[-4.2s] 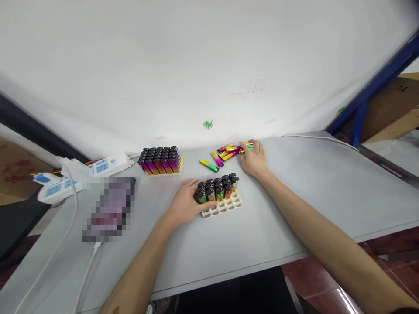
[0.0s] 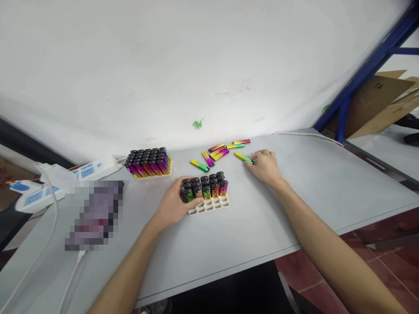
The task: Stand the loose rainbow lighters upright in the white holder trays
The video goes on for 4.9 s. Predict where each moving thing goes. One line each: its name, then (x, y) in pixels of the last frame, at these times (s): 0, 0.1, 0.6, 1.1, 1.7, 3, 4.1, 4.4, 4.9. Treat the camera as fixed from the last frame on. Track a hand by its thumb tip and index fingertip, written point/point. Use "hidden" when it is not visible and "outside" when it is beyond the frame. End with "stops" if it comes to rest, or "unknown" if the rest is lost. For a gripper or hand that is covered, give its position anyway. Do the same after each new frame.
green-yellow lighter: (244, 158) (243, 157) (241, 170) (238, 169) (245, 168) (191, 206) (187, 201) stops
left hand: (202, 198)/(195, 181) (202, 198)/(195, 181) (203, 202)/(196, 188) (203, 202)/(195, 188) (203, 207)/(199, 184) (200, 222)/(198, 189) unknown
right hand: (246, 161)/(250, 159) (244, 159)/(248, 158) (237, 156)/(240, 176) (235, 158)/(235, 167) (241, 156)/(248, 173) (195, 211)/(193, 201) (190, 204)/(189, 197) (185, 208)/(187, 201) (186, 210)/(187, 201)

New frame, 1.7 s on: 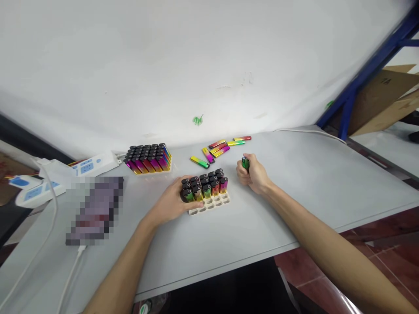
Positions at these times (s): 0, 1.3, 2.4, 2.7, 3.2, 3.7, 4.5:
green-yellow lighter: (245, 165) (192, 202) (187, 197) (188, 198) stops
green-yellow lighter: (200, 162) (200, 162) (200, 162) (200, 162) (200, 162) (200, 162) (236, 165)
left hand: (203, 204)/(199, 180) (200, 218)/(198, 186) unknown
right hand: (242, 153)/(248, 170) (194, 208)/(192, 197) (190, 201)/(189, 194) (185, 205)/(187, 197) (186, 206)/(187, 198) (198, 163)/(208, 166) (234, 153)/(230, 162)

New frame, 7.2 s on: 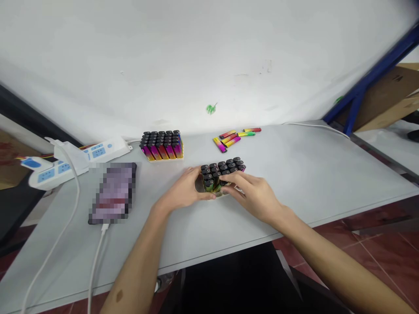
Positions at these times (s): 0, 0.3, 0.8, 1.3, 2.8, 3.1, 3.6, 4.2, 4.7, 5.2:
purple-yellow lighter: (220, 145) (220, 145) (220, 145) (235, 153) (260, 149) (259, 151) (258, 151) (261, 147) (228, 181) (225, 180)
left hand: (218, 196)/(213, 175) (219, 195)/(209, 160) (219, 192)/(209, 158) (219, 191)/(209, 158) (218, 190)/(211, 163) (219, 191)/(211, 163) unknown
right hand: (223, 188)/(219, 182) (223, 187)/(218, 182) (233, 141)/(228, 142) (236, 158)/(239, 154) (258, 136)/(262, 156) (256, 142)/(261, 156) (255, 139)/(258, 157) (261, 143)/(261, 147) (230, 187)/(230, 180) (239, 149)/(236, 147)

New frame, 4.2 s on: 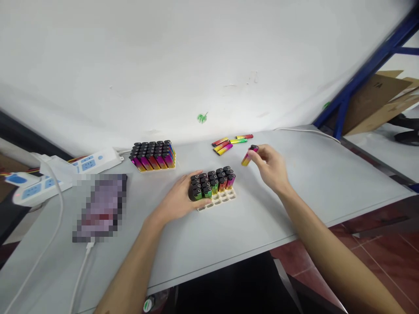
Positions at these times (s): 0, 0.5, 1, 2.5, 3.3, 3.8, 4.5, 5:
purple-yellow lighter: (249, 156) (218, 191) stops
purple-yellow lighter: (225, 149) (225, 149) (225, 149) (242, 160) (247, 160) (245, 161) (237, 157) (227, 187)
right hand: (249, 152)/(250, 155) (220, 197)/(220, 190) (228, 159)/(225, 157) (242, 147)/(241, 166) (245, 149)/(248, 164) (243, 150)/(246, 166) (239, 154)/(243, 155) (229, 190)/(235, 182)

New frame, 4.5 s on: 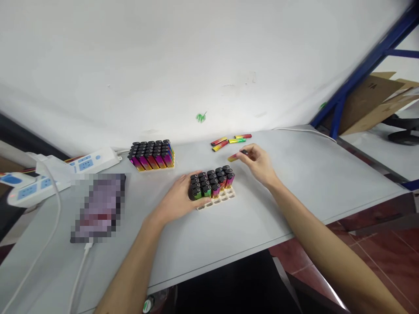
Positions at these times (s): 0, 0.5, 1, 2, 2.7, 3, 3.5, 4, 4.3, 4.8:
purple-yellow lighter: (237, 156) (227, 186) stops
red-yellow lighter: (221, 146) (221, 146) (221, 146) (224, 155) (237, 154) (246, 135) (235, 156) (246, 161) (245, 162) (250, 159)
right hand: (238, 153)/(242, 155) (229, 189)/(235, 182) (228, 186)/(230, 184) (228, 159)/(224, 153) (240, 157)/(239, 154) (251, 133)/(244, 138) (239, 145)/(228, 152) (249, 144)/(244, 163) (246, 151)/(245, 159) (251, 146)/(253, 164)

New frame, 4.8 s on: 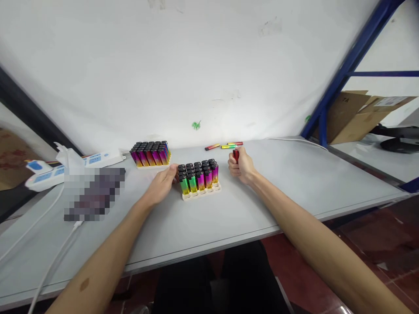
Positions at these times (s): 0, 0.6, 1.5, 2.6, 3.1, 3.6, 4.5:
red-yellow lighter: (236, 158) (231, 160) (224, 169) (220, 173) (217, 176) stops
red-yellow lighter: (213, 147) (213, 147) (213, 147) (213, 147) (213, 147) (213, 147) (215, 155)
left hand: (175, 165)/(186, 173) (176, 164)/(183, 178) (181, 167)/(182, 179) (181, 167)/(182, 178) (181, 167)/(182, 179) (180, 167)/(183, 178) (198, 193)/(193, 171)
right hand: (235, 144)/(238, 160) (232, 142)/(227, 157) (222, 164)/(227, 165) (212, 179)/(224, 168) (213, 180)/(224, 169) (226, 150)/(229, 160) (215, 160)/(214, 155)

